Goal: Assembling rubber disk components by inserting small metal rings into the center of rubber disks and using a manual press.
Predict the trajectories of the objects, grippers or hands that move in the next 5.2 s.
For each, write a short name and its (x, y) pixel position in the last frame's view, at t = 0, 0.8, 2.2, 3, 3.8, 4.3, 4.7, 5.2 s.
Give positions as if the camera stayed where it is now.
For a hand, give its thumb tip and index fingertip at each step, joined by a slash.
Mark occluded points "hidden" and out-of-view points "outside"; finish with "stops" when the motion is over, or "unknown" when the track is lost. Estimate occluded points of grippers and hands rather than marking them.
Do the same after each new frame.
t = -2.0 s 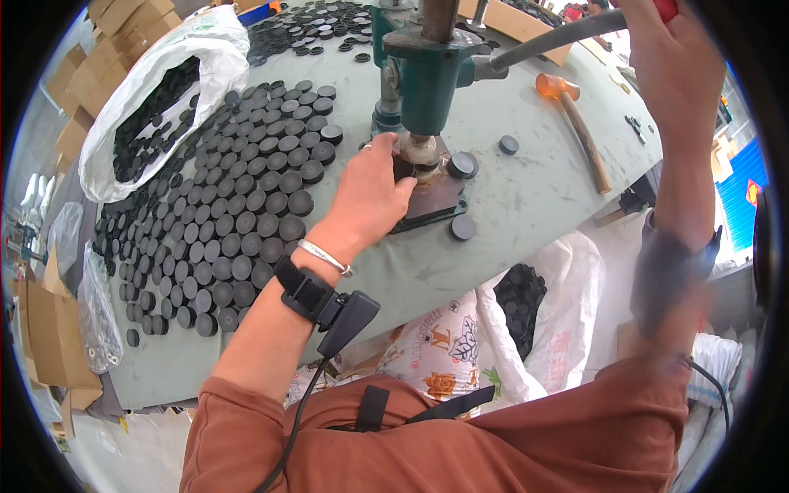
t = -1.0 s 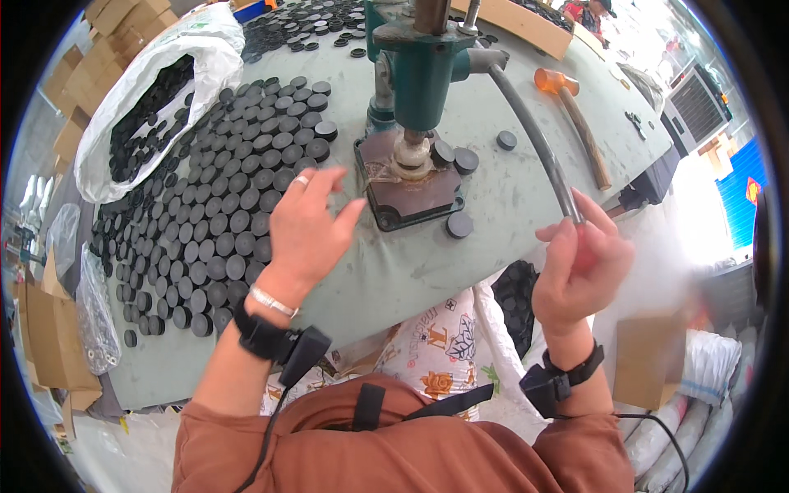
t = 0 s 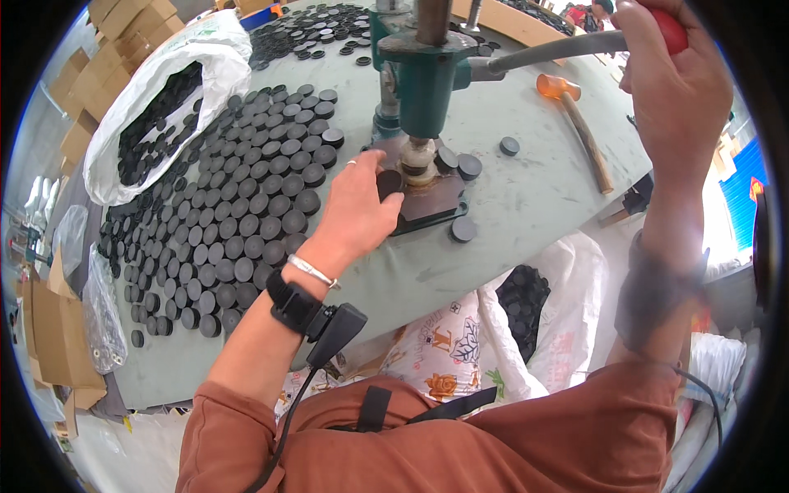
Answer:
press lever with red knob: (577, 46) (581, 105) (583, 48) (543, 153) (581, 54) (595, 55) (600, 64) (540, 149)
black rubber disk with metal insert: hidden hidden (316, 173) (316, 173) (321, 177) (398, 172) (410, 164) (456, 162)
black rubber disk: (390, 185) (412, 167) (469, 155) stops
black rubber disk: hidden hidden (407, 165) (450, 161) stops
left hand: (394, 195)/(380, 157) (427, 178)/(384, 129) (416, 175)/(393, 128) (410, 187)/(369, 130) (321, 191)/(315, 174) (407, 182)/(385, 142) (419, 173)/(388, 128) (341, 168)/(324, 144)
right hand: (636, 12)/(632, 5) (644, 118)/(647, 110) (649, 10)/(648, 9) (559, 228)/(586, 228) (632, 29)/(638, 16) (646, 33)/(643, 23) (652, 50)/(649, 44) (557, 224)/(590, 232)

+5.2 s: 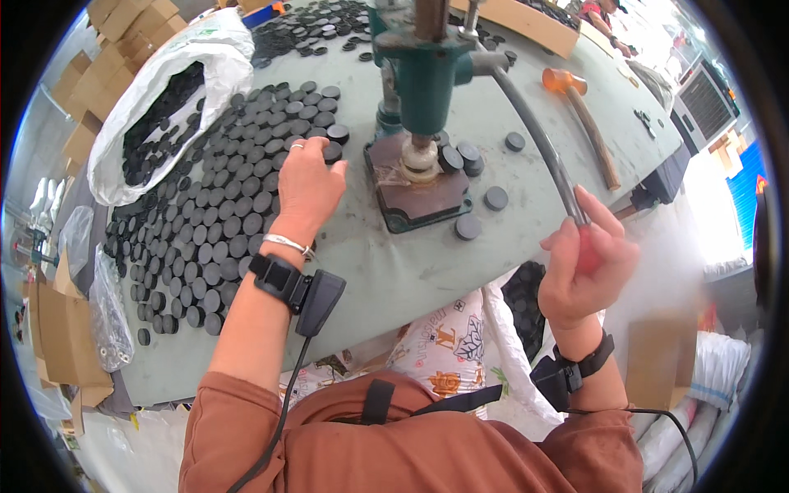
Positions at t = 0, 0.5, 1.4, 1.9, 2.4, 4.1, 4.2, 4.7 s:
press lever with red knob: (544, 148) (587, 85) (590, 75) (549, 149) (533, 8) (494, 40) stops
black rubber disk with metal insert: (419, 168) (419, 168) (419, 168) (419, 168) (419, 168) (456, 199) (456, 202) (447, 207)
black rubber disk: (330, 152) (359, 161) (414, 164) (424, 164) stops
left hand: (342, 167)/(325, 143) (355, 171)/(347, 147) (429, 175)/(387, 124) (411, 197)/(369, 137) (436, 223)/(398, 163) (446, 218)/(441, 186) (446, 223)/(439, 190) (425, 198)/(447, 202)
right hand: (561, 224)/(594, 234) (647, 91)/(657, 90) (650, 69)/(655, 56) (563, 229)/(596, 236) unknown

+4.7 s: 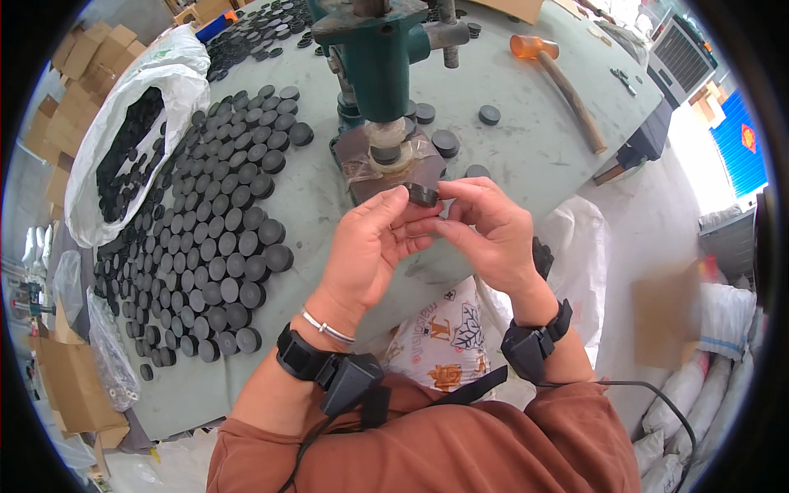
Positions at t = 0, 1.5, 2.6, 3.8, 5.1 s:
black rubber disk with metal insert: (420, 195) (427, 207) (423, 195) (423, 205) (415, 214)
left hand: (395, 190)/(421, 189) (404, 210)/(426, 194) (401, 202)/(422, 185) (404, 218)/(408, 189) (390, 222)/(404, 191)
right hand: (441, 224)/(438, 187) (436, 241)/(443, 199) (487, 234)/(514, 196) (426, 272)/(443, 217) (451, 269)/(469, 220)

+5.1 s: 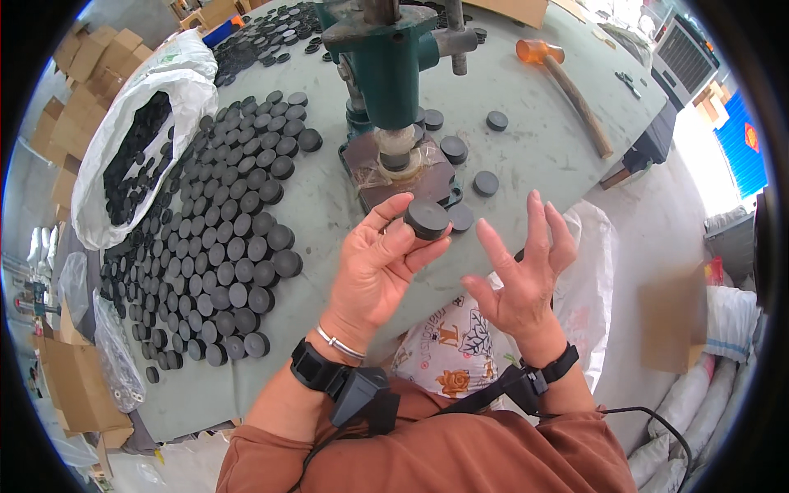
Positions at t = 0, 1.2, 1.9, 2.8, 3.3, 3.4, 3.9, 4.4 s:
black rubber disk with metal insert: (427, 219) (434, 233) (436, 244) (437, 242) (424, 223) stops
left hand: (401, 227)/(415, 196) (433, 258)/(407, 199) (437, 268)/(421, 211) (429, 251)/(431, 226) (397, 217)/(422, 221) (397, 214)/(423, 220) (395, 212)/(425, 227) (398, 224)/(418, 225)
right hand: (461, 274)/(479, 225) (449, 230)/(438, 219) (445, 236)/(434, 225) (454, 249)/(453, 211) (444, 282)/(446, 233) (463, 278)/(476, 230) (461, 262)/(475, 221) (464, 241)/(463, 221)

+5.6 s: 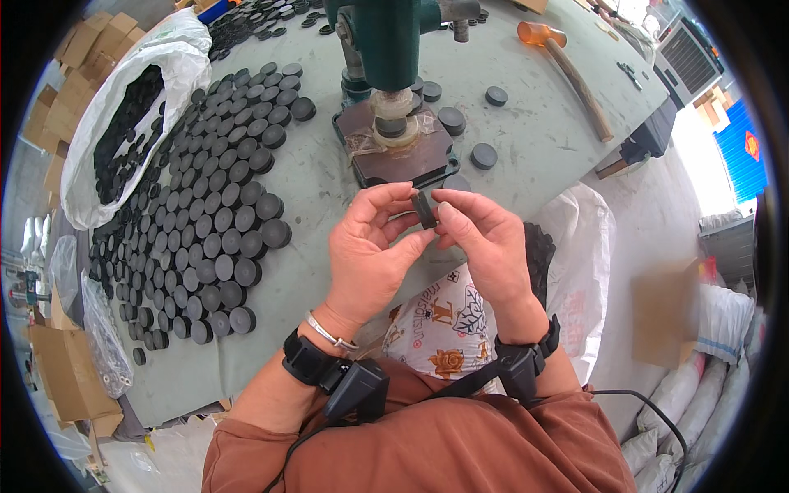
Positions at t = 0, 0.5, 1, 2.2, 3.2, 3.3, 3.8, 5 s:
black rubber disk with metal insert: (425, 208) (432, 218) (438, 231) (420, 221) (405, 205) stops
left hand: (426, 235)/(413, 190) (425, 237)/(415, 195) (426, 236)/(432, 221) (415, 228)/(425, 222) (384, 218)/(409, 213) (382, 219)/(411, 209) (378, 219)/(406, 205) (387, 224)/(411, 207)
right hand: (444, 208)/(433, 198) (447, 216)/(435, 200) (445, 235)/(440, 215) (457, 255)/(429, 219) (483, 245)/(457, 207) (482, 245)/(453, 209) (505, 233)/(481, 199) (498, 230)/(485, 186)

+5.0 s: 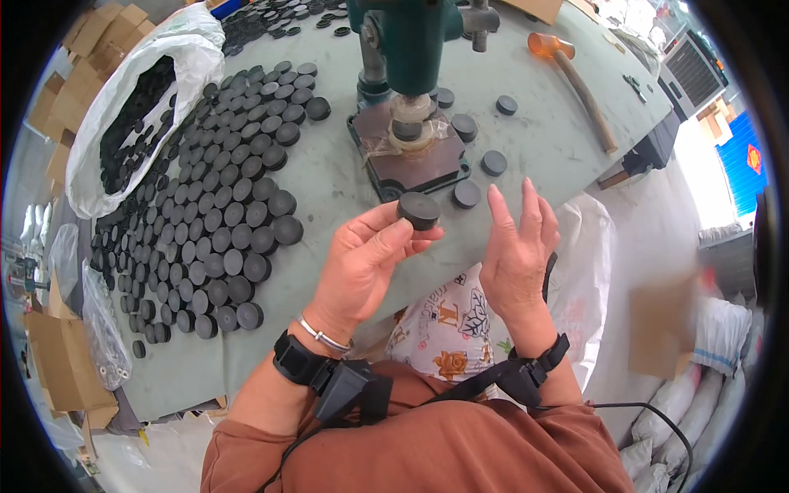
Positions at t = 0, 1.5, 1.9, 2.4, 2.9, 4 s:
black rubber disk with metal insert: (418, 210) (528, 158) (529, 142) (531, 120) stops
black rubber disk: (464, 124) (464, 124) (464, 124) (462, 152) (444, 189) (448, 196)
left hand: (399, 226)/(422, 210) (453, 239)/(449, 229) (449, 248)/(448, 235) (447, 211)/(435, 178) (442, 206)/(426, 179) (444, 219)/(435, 185)
right hand: (503, 235)/(492, 192) (529, 155)/(530, 149) (485, 129)/(487, 110) (469, 156)/(466, 142) (480, 199)/(483, 169) (456, 213)/(463, 185)

